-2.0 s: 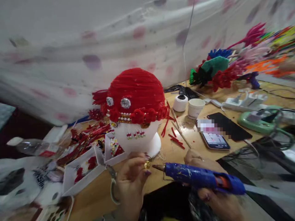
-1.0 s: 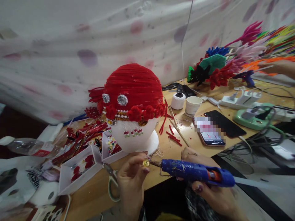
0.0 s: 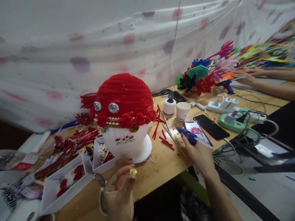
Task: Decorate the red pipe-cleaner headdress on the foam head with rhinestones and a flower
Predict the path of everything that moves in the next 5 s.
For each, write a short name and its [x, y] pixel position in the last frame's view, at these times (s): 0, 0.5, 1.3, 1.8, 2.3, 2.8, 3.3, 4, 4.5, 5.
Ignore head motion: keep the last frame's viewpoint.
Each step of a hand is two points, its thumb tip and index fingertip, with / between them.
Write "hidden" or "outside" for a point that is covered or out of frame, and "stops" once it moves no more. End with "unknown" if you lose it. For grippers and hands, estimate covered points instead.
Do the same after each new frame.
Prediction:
gold-backed rhinestone: [133, 172] [129, 164] [138, 131] hidden hidden hidden hidden hidden hidden hidden
foam head with red headdress: [125, 117] [125, 117] [133, 113] [138, 111] [132, 114] [122, 121] [109, 131] [106, 131] [106, 134] [103, 136]
left hand: [133, 173]/[128, 170] [129, 163]/[130, 162] [130, 129]/[138, 128] [132, 126]/[138, 124] [127, 133]/[114, 105] [131, 146]/[110, 133] [130, 149]/[99, 135] [125, 145]/[97, 128] stops
right hand: [183, 135]/[184, 141] [198, 149]/[204, 144] [151, 136]/[153, 130] [139, 124]/[163, 104] [137, 127]/[159, 105] [144, 125]/[155, 108] [136, 140]/[152, 118] [131, 140]/[146, 115] stops

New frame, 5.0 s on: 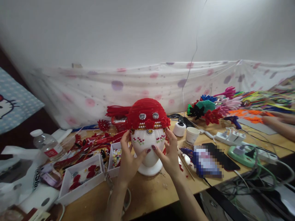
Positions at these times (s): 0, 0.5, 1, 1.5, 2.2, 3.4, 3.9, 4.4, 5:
left hand: [148, 149]/[129, 130] [148, 149]/[127, 131] [139, 146]/[124, 133] [142, 151]/[125, 134] [151, 150]/[127, 129] [149, 153]/[126, 132] stops
right hand: [154, 146]/[167, 130] [154, 146]/[167, 130] [167, 140]/[168, 131] [169, 132]/[167, 130] [169, 129]/[167, 127] [176, 136]/[175, 136] [174, 143]/[172, 136] [166, 148]/[166, 132] [166, 148]/[165, 135]

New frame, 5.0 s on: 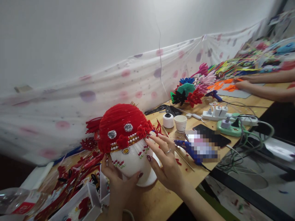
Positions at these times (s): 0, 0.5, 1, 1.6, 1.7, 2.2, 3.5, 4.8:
foam head with red headdress: [126, 144] [127, 144] [131, 144] [132, 145] [131, 144] [133, 143] [133, 141] [136, 138]
left hand: [138, 167]/[106, 154] [137, 167]/[107, 154] [145, 165]/[108, 155] [145, 169]/[110, 155] [144, 169]/[110, 155] [140, 177]/[107, 160] [102, 159]/[98, 150] [107, 156]/[108, 157]
right hand: [153, 155]/[146, 142] [158, 154]/[156, 141] [171, 148]/[169, 140] [145, 169]/[153, 137] [142, 171]/[153, 137] [140, 182]/[146, 146] [138, 171]/[139, 150] [142, 172]/[138, 160]

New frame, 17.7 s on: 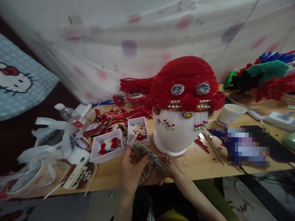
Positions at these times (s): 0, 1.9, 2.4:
small bag of green rhinestones: [149, 157] [152, 168] [146, 164]
left hand: [150, 153]/[142, 146] [147, 148]/[149, 151] [147, 153]/[148, 148]

